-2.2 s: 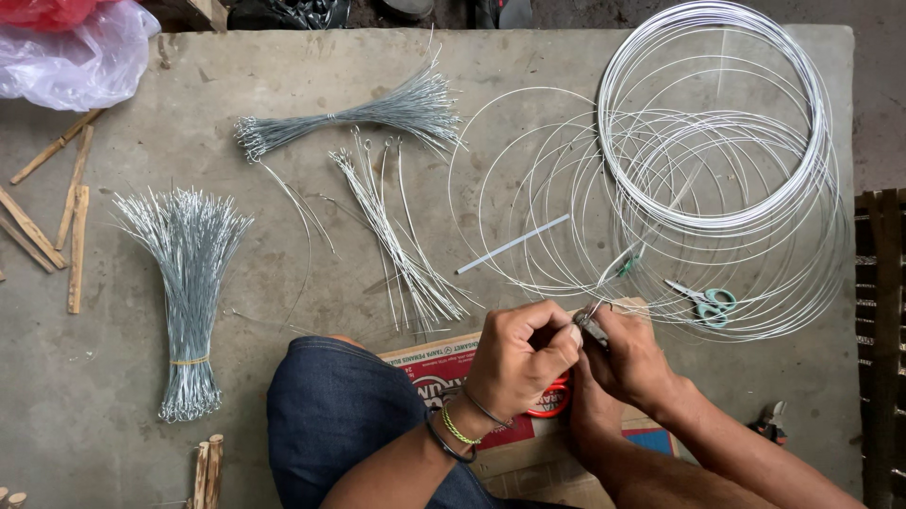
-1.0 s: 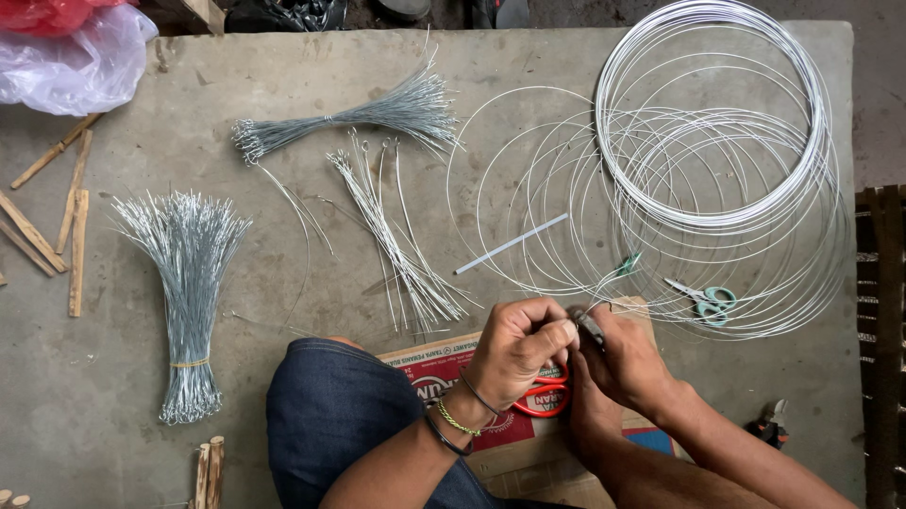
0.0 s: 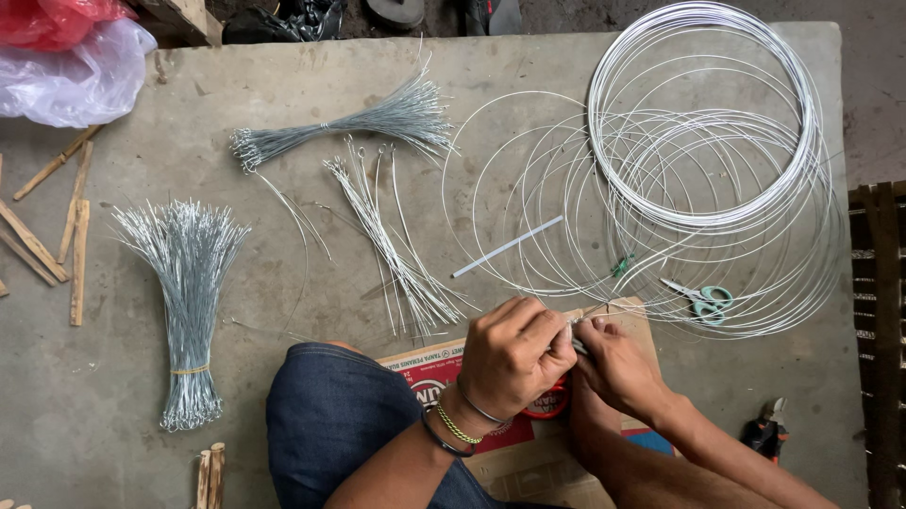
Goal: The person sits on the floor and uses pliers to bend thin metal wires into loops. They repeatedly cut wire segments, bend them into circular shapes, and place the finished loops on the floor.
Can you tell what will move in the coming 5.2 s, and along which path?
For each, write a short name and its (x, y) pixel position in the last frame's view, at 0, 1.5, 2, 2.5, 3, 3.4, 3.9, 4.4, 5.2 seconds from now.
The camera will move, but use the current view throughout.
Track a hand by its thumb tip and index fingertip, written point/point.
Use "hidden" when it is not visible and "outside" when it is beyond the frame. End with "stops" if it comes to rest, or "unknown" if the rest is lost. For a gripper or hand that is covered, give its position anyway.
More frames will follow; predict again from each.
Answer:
gray metal pliers: (579, 344) hidden (564, 359) stops
short thin wire piece: (595, 307) (586, 306) (567, 313) (557, 316) (545, 307) (547, 294) (513, 287) (490, 280) (327, 314)
left hand: (565, 327)/(556, 327) (560, 317)/(548, 321) (551, 304)/(552, 306) (543, 295)/(549, 302) (522, 280)/(527, 283) (556, 303)/(551, 296) (500, 273)/(504, 273) (431, 257)/(426, 255) (211, 307)/(209, 310)
right hand: (578, 359)/(582, 339) (568, 366)/(566, 345) (586, 329)/(583, 305) (567, 332)/(553, 326) (570, 337)/(559, 309) (567, 323)/(558, 317) (556, 320)/(547, 315) (560, 327)/(551, 310) (535, 332)/(525, 319)

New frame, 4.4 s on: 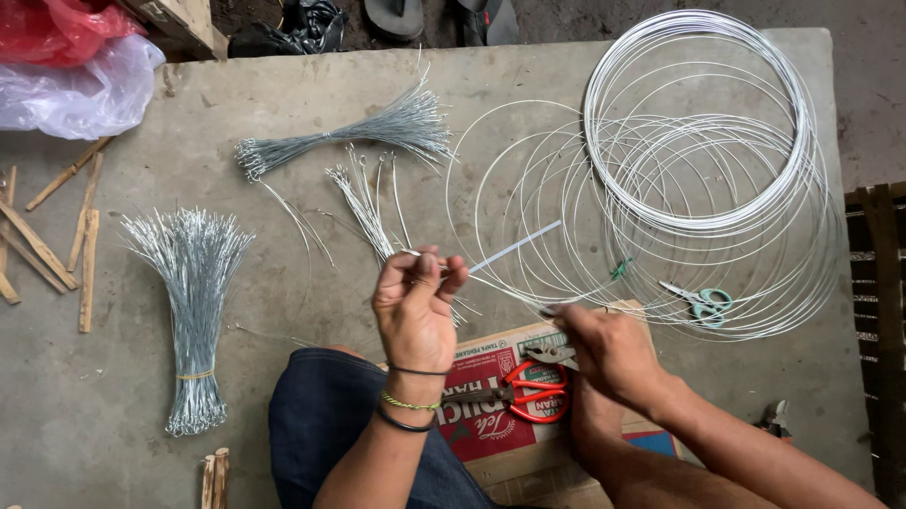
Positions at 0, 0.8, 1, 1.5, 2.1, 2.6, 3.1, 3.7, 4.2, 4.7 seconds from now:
red-handled scissors: (517, 393) (517, 393) (517, 393) (517, 393) (517, 393) (517, 393) (534, 402) (533, 389) (560, 350) (557, 344)
short thin wire piece: (488, 283) (329, 318) (367, 312) (374, 303) (487, 287) (524, 309) (480, 282) (489, 282) (504, 290) (523, 301)
left hand: (429, 261)/(424, 260) (217, 312)/(215, 315) (299, 297)/(289, 294) (264, 295)/(254, 296) (289, 286)/(273, 277) (514, 315)/(526, 304) (483, 281)/(485, 277) (489, 283)/(491, 281) (503, 288)/(504, 288) (520, 303)/(519, 304)
right hand: (560, 328)/(550, 311) (535, 334)/(525, 321) (526, 350)/(520, 246) (511, 318)/(507, 310) (526, 302)/(522, 294) (548, 336)/(532, 318) (542, 392)/(519, 375) (536, 402)/(541, 370) (554, 367)/(543, 325) (532, 351)/(529, 328)

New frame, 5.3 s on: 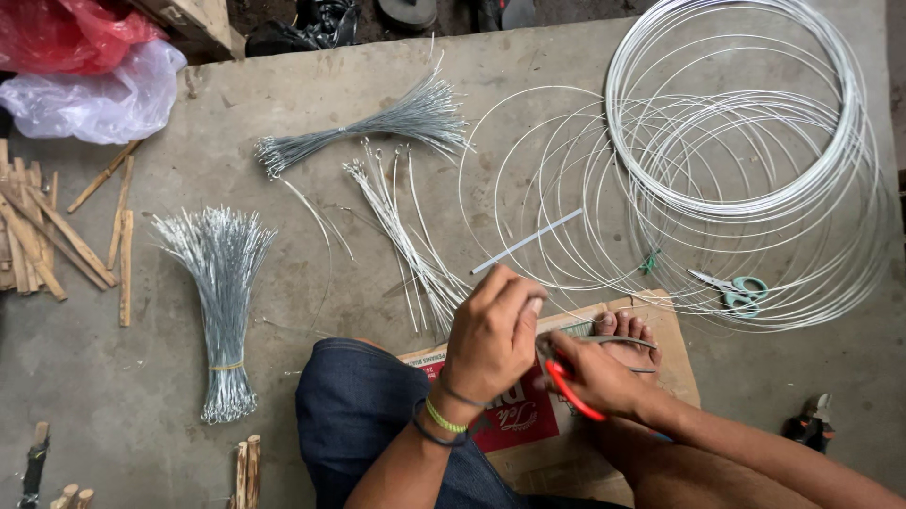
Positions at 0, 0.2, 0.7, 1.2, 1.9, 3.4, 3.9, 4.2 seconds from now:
long curled thin wire strand: (528, 189) (528, 189) (528, 189) (563, 224) (579, 285) (567, 276) (563, 279) (559, 280)
left hand: (535, 301)/(540, 294) (516, 335)/(538, 319) (411, 324)/(420, 323) (491, 306)/(487, 287) (524, 294)/(515, 277) (513, 309)/(519, 279) (513, 294)/(515, 248) (513, 294)/(510, 257)
right hand: (546, 381)/(554, 353) (561, 412)/(536, 361) (558, 308)/(558, 288) (583, 248)/(573, 242) (560, 358)/(557, 357) (618, 316)/(617, 295) (652, 279)/(649, 274) (628, 295)/(627, 292)

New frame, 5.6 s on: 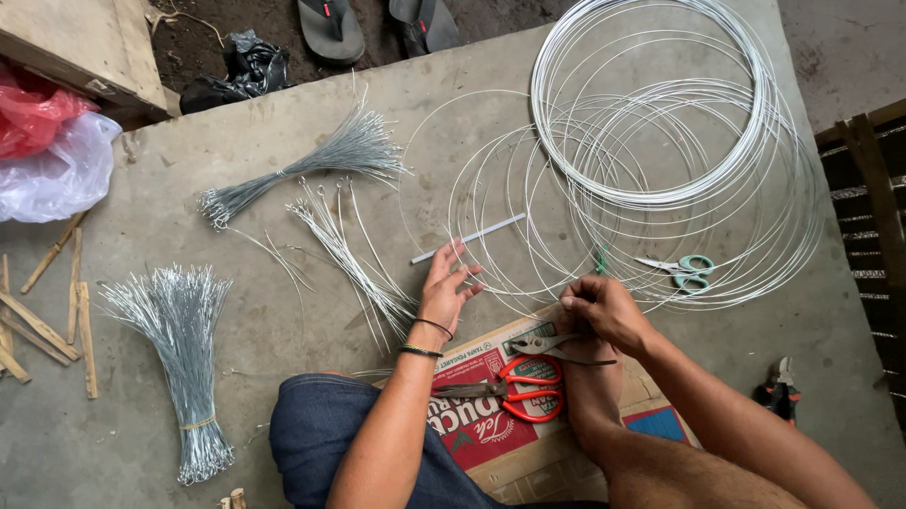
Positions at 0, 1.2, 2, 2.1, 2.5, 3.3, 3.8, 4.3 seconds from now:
large coil of silver wire: (651, 107) (651, 107) (737, 92) (719, 87) stops
long curled thin wire strand: (495, 283) (450, 249) (441, 238) (437, 245) (443, 259) (450, 289) (446, 292) (459, 277)
left hand: (463, 270)/(461, 243) (374, 214)/(383, 194) (346, 282)/(346, 272) (353, 297)/(350, 288) (360, 319)/(359, 305) (365, 301)/(379, 277) (362, 309)/(367, 281) (405, 304)/(399, 284)
right hand: (563, 300)/(563, 308) (566, 317)/(561, 286) (533, 311)/(516, 279) (545, 293)/(529, 259) (573, 312)/(558, 293) (538, 383)/(530, 370) (550, 394)/(543, 381) (502, 308)/(488, 251)

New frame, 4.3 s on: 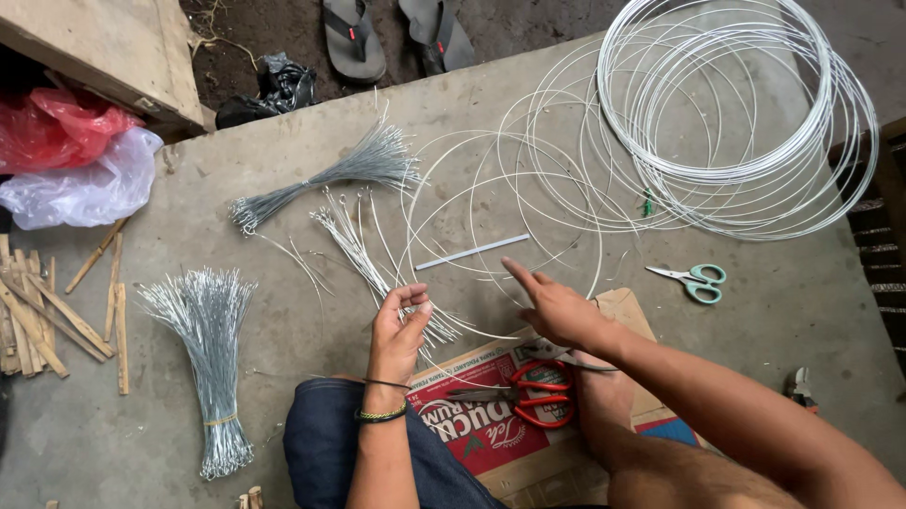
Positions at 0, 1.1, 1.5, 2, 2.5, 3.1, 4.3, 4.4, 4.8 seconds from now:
long curled thin wire strand: (481, 283) (485, 286) (487, 276) (485, 277) (489, 277) (486, 276) (501, 255) (503, 255) (498, 264)
left hand: (429, 307)/(424, 290) (449, 279)/(449, 270) (433, 276)/(446, 287) (430, 277)/(442, 288) (435, 277)/(446, 289) (433, 280)/(444, 291) (560, 344)/(536, 303) (542, 343)/(527, 299) (401, 282)/(418, 280)
right hand: (523, 315)/(509, 259) (550, 368)/(523, 351) (555, 310)/(545, 292) (564, 290)/(557, 275) (531, 316)/(525, 292) (533, 305)/(520, 297) (476, 286)/(460, 262) (485, 295)/(467, 285) (588, 391)/(575, 387)

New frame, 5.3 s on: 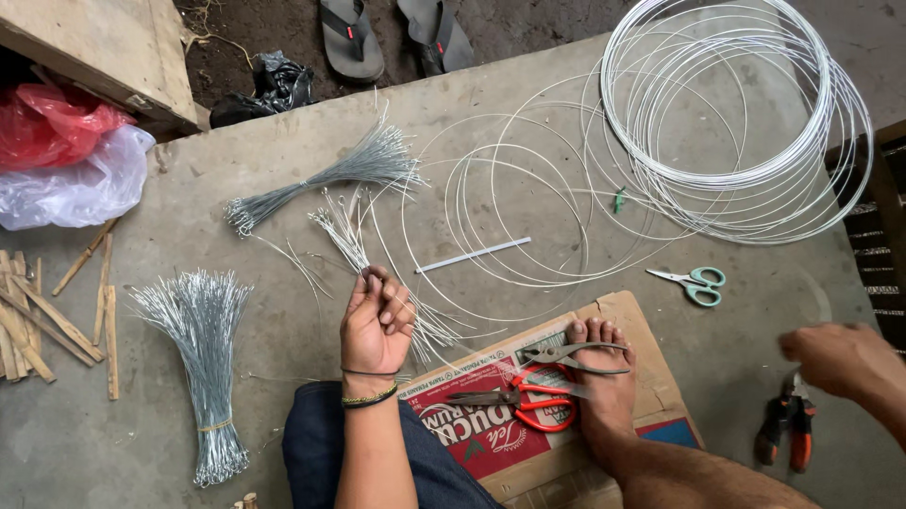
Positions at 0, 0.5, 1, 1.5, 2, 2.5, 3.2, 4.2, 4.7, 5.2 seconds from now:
long curled thin wire strand: (474, 269) (488, 291) (486, 313) (516, 337) (502, 267) (508, 315) (557, 296) (618, 266) (566, 295) (571, 305)
left hand: (371, 278)/(380, 274) (431, 298)/(436, 294) (447, 315)/(453, 311) (520, 332)/(528, 327) (339, 306)/(343, 298) (510, 383)/(510, 381) (519, 321)/(500, 295) (509, 227)/(488, 210) (531, 316)/(524, 302) (554, 331)/(550, 324)
right hand: (580, 336)/(591, 318) (546, 429)/(523, 400) (617, 392)/(588, 349) (528, 343)/(511, 312) (802, 123)/(776, 113) (548, 380)/(514, 348) (624, 339)/(607, 328) (638, 275)/(637, 267) (570, 345)/(563, 340) (570, 348)/(568, 336)

